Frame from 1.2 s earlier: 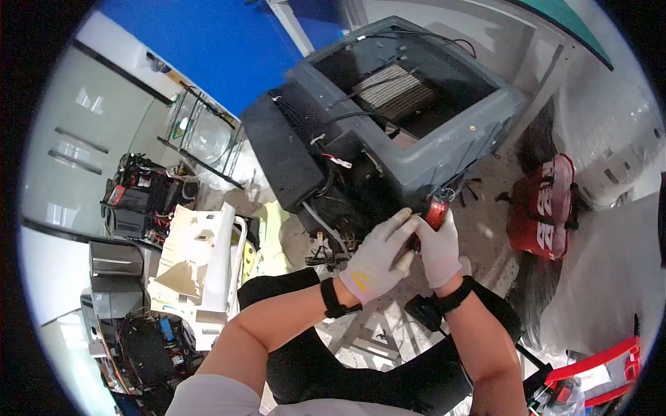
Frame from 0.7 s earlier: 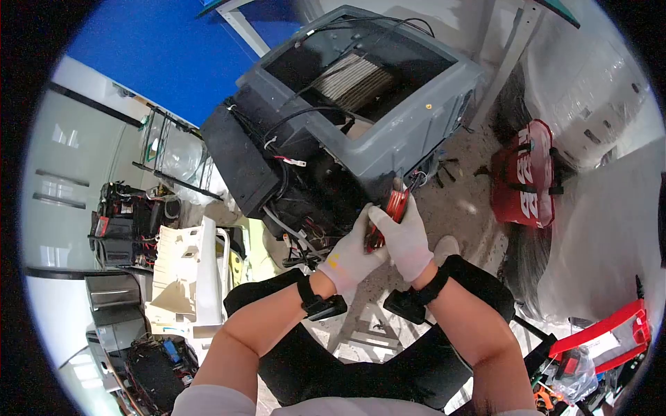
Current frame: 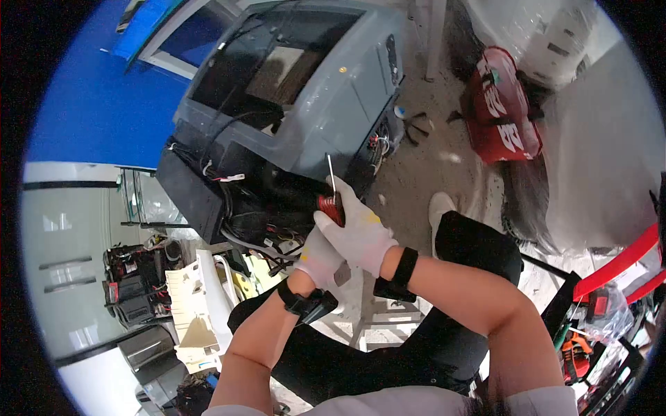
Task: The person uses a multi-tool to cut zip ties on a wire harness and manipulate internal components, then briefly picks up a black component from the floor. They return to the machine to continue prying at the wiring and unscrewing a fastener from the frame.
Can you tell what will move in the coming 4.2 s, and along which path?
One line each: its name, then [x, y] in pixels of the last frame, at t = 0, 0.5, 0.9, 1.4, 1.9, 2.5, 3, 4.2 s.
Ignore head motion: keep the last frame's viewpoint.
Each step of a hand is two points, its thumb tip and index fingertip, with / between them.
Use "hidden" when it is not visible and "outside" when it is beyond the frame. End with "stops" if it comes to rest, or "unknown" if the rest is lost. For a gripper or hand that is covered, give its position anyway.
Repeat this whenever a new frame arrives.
red and black folding multi-tool: [331, 208] [334, 217] [324, 209] [321, 216] [336, 220] [333, 246] [335, 242] hidden
left hand: [351, 238]/[347, 213] [348, 249]/[353, 236] [338, 237]/[330, 214] [334, 239]/[331, 224] [342, 234]/[327, 215] [354, 253]/[339, 221] [341, 231]/[345, 225] [361, 298]/[360, 274]
right hand: [322, 217]/[338, 177] [329, 224]/[346, 183] [325, 221]/[341, 197] [323, 228]/[334, 217] [332, 212]/[347, 218] [333, 197]/[344, 177] [342, 194]/[343, 202] [322, 253]/[327, 251]

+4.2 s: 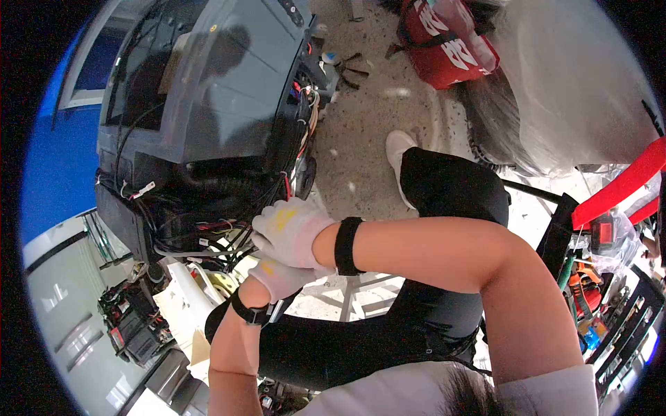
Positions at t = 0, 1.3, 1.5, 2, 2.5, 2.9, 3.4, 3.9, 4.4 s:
red and black folding multi-tool: hidden [310, 220] [334, 241] [358, 304] [337, 261] [340, 257] [343, 247] [336, 245] [338, 244]
left hand: [323, 273]/[316, 245] [323, 236]/[311, 219] [352, 262]/[340, 245] [371, 315]/[362, 308] [347, 271]/[333, 253] [350, 266]/[338, 255] [356, 253]/[343, 250] [348, 250]/[338, 249] [352, 249]/[340, 247]
right hand: [261, 237]/[269, 232] [259, 272]/[259, 264] [275, 289]/[270, 281] [345, 250]/[352, 236] [325, 157]/[320, 136] [329, 151]/[318, 140] [321, 152]/[318, 146] [322, 156]/[315, 148] [327, 154]/[314, 141]

